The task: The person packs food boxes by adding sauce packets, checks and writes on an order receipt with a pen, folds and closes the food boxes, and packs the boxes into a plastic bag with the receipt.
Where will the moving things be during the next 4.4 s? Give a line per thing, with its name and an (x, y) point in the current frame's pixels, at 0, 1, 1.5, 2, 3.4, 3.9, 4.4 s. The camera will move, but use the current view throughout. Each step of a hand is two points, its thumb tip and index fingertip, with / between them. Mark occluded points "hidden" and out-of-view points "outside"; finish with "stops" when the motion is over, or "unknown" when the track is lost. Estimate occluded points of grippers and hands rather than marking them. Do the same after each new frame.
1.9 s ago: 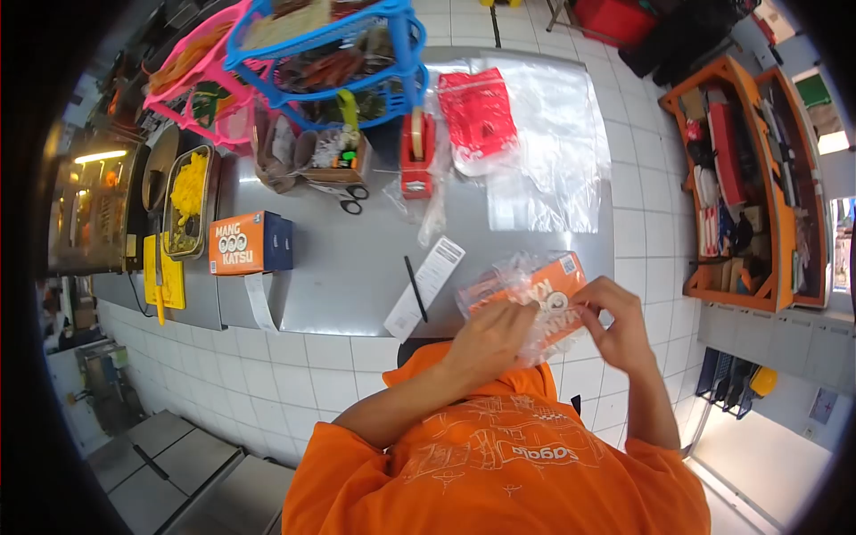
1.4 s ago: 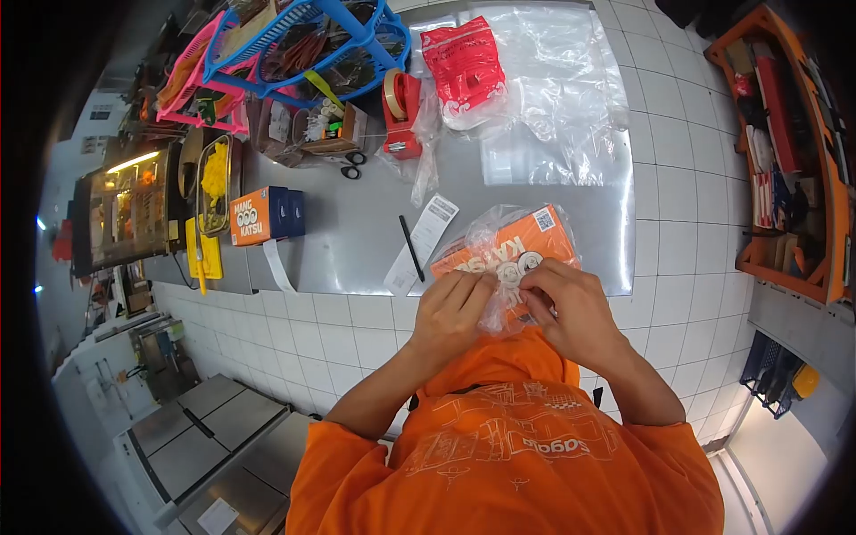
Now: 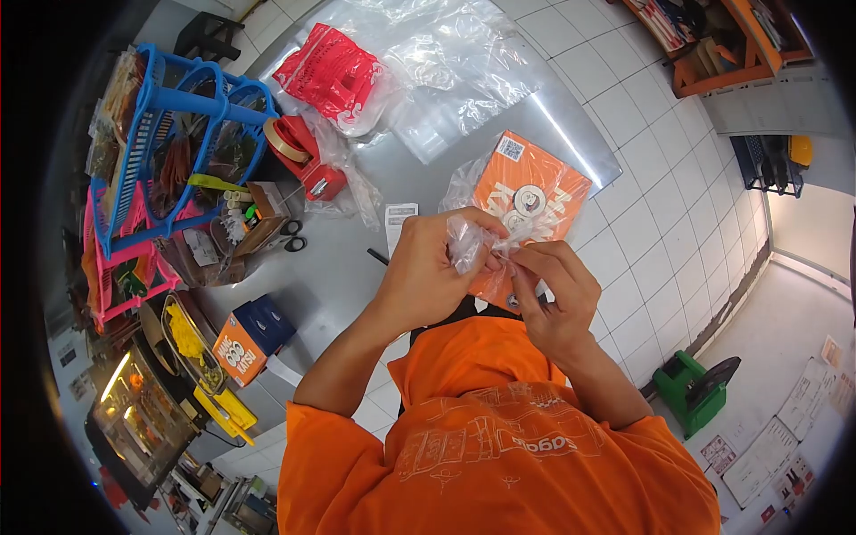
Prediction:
orange food boxes in clear plastic bag: (523, 209) (529, 216) (522, 214) (521, 212) (493, 216) (482, 219) (496, 217)
left hand: (487, 241)/(497, 234) (490, 258)/(509, 236) (487, 265)/(508, 240) (487, 266)/(506, 239) (489, 270)/(497, 240) (487, 277)/(500, 244) (502, 279)/(507, 251)
right hand: (512, 272)/(514, 257) (528, 272)/(536, 265) (535, 262)/(543, 253) (526, 262)/(532, 250) (520, 249)/(517, 240) (543, 260)/(537, 228) (543, 258)/(532, 262)

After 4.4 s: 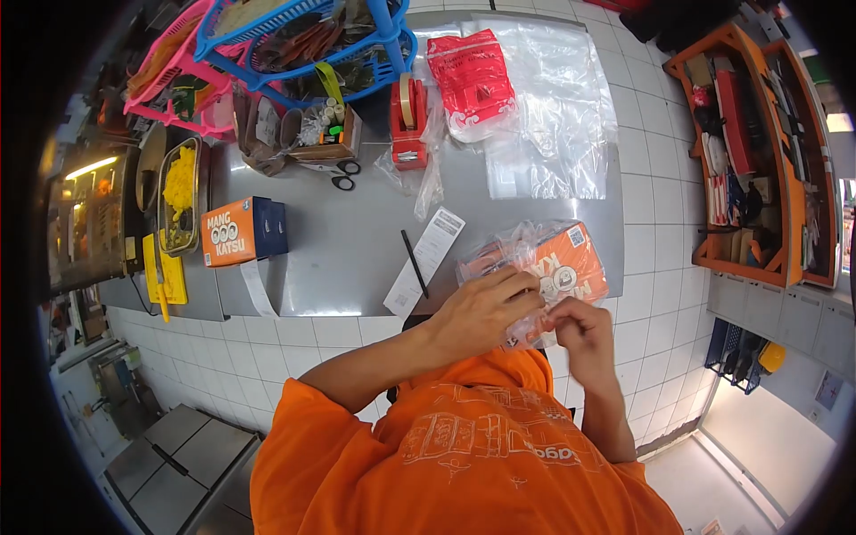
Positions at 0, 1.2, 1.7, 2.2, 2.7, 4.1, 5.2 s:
white order receipt: (424, 262) (396, 275) (401, 200) (392, 199) (387, 199) (561, 303) (629, 345)
strip of clear tape: hidden hidden hidden (408, 142) (406, 223) (566, 290) (617, 327)
left hand: (517, 319)/(537, 301) (401, 237)/(398, 218) (392, 195)/(397, 194) (398, 188)/(406, 190) (390, 184)/(405, 184) (533, 194)/(537, 186) (543, 392)/(542, 387)
right hand: (554, 321)/(545, 319) (425, 237)/(433, 214) (418, 162)/(437, 149) (413, 144)/(410, 145) (406, 246)/(412, 250) (597, 359)/(601, 358) (679, 306)/(681, 302)

